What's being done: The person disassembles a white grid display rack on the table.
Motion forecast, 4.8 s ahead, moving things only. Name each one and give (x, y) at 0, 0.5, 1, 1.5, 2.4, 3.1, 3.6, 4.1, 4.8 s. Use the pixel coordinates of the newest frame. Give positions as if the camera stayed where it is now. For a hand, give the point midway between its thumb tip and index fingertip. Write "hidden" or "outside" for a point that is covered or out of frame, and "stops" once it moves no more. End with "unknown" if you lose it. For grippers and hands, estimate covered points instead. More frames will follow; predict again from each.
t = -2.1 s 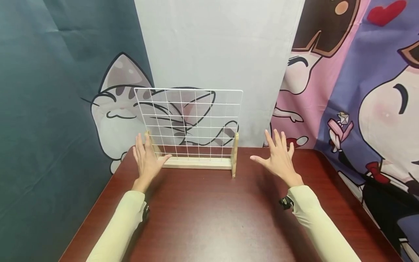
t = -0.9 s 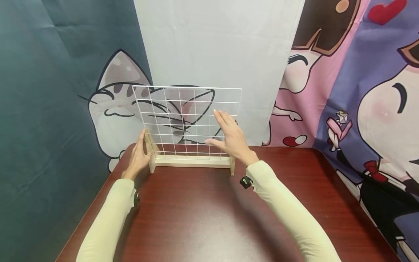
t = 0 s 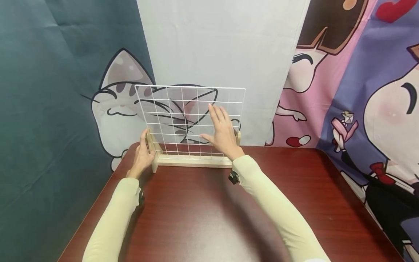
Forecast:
right hand: (203, 121) (204, 116) (205, 113) stops

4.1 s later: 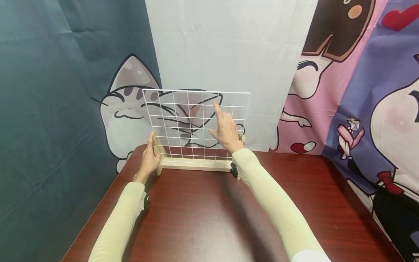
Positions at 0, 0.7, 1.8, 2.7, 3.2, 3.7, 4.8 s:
white wire grid panel: (197, 127) (196, 127) (197, 128) (197, 127) (197, 120) (197, 119) (196, 109)
right hand: (211, 117) (210, 116) (211, 117) (211, 116) (213, 107) (212, 104) (211, 94)

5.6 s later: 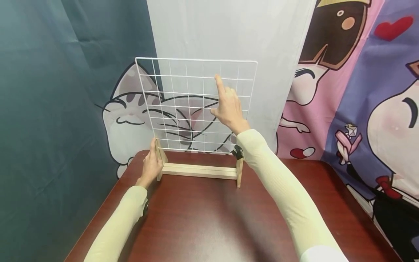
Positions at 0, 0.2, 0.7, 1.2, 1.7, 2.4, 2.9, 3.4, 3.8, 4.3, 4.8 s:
white wire grid panel: (196, 109) (196, 110) (196, 105) (199, 96) (201, 91) (216, 94) (234, 97) (251, 109) (260, 120) (271, 134) (281, 144)
right hand: (213, 93) (213, 92) (214, 87) (217, 78) (219, 73) (232, 75) (250, 77) (268, 87) (279, 97) (289, 111) (298, 122)

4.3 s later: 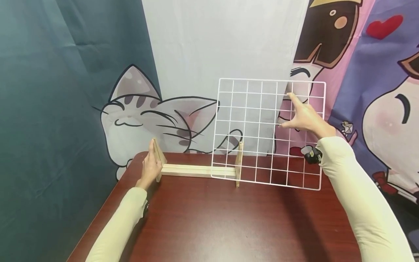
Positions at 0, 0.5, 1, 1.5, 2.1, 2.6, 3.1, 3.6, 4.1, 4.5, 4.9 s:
white wire grid panel: (268, 132) (278, 143) (288, 152) (299, 161) (296, 174) (292, 180) (289, 183) (287, 184) (287, 187) stops
right hand: (285, 110) (294, 120) (304, 130) (313, 136) (305, 150) (299, 159) (295, 164) (293, 167) (294, 175) stops

